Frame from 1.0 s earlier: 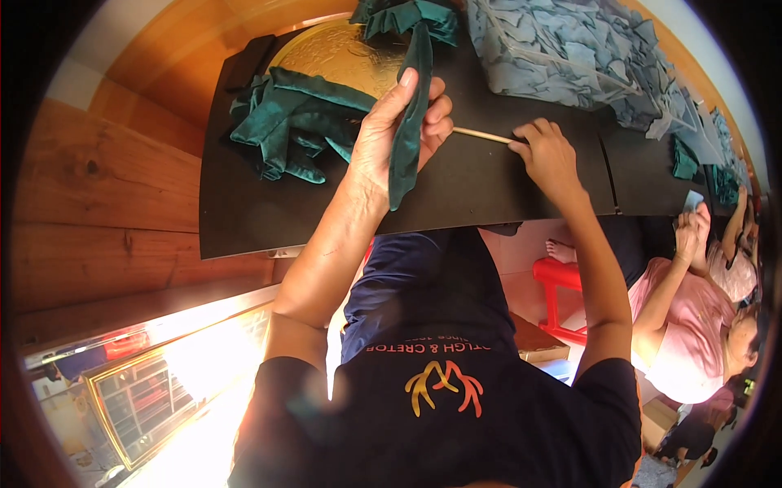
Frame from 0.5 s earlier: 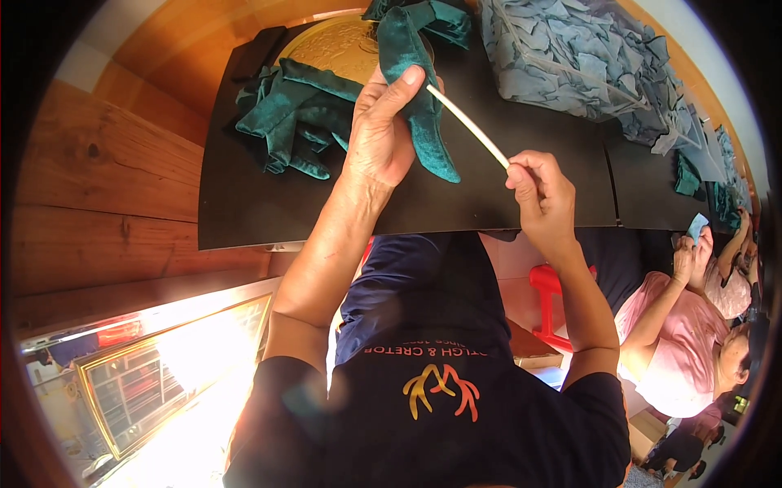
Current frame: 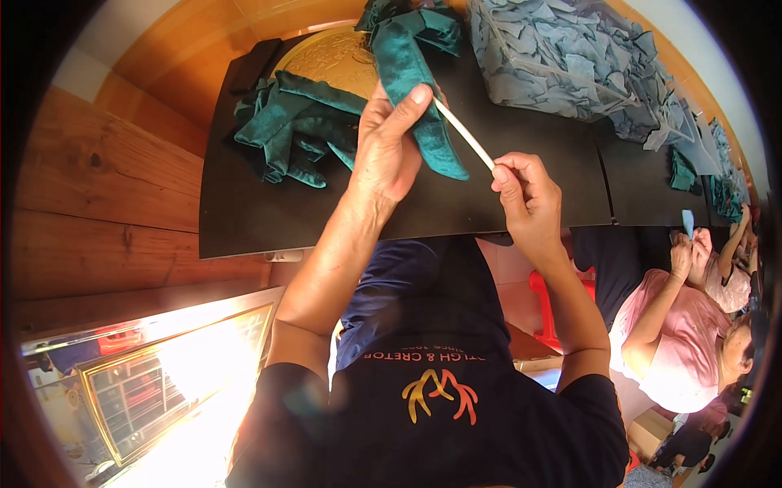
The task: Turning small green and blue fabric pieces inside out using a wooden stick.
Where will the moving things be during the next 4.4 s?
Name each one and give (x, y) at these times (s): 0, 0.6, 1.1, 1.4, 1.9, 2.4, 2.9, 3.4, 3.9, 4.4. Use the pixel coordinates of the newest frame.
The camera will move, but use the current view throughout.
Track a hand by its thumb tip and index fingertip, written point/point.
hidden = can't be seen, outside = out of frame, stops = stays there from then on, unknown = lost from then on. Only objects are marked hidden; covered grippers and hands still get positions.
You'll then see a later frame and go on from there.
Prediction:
dark green velvet fabric piece: (413, 95) (450, 109) (446, 112) (444, 120) (458, 123) (466, 128) (475, 138) (472, 119) (462, 123) (461, 129)
thin wooden stick: (462, 131) (470, 130) (477, 137) (475, 142) (488, 157) (497, 161) (504, 170) (498, 164) (492, 158) (608, 105)
left hand: (419, 87)/(422, 77) (446, 109)/(439, 79) (423, 85)/(418, 65) (443, 96)/(443, 77) (468, 117)/(468, 97) (476, 97)/(480, 96) (489, 121)/(492, 111) (513, 126)/(494, 60) (479, 92)/(486, 49) (490, 120)/(504, 94)
right hand: (496, 172)/(499, 166) (491, 158)/(491, 153) (493, 170)/(496, 162) (486, 172)/(491, 162) (488, 174)/(485, 166) (498, 174)/(495, 166) (501, 179)/(501, 170) (491, 179)/(481, 174) (497, 174)/(489, 168) (545, 143)/(555, 119)

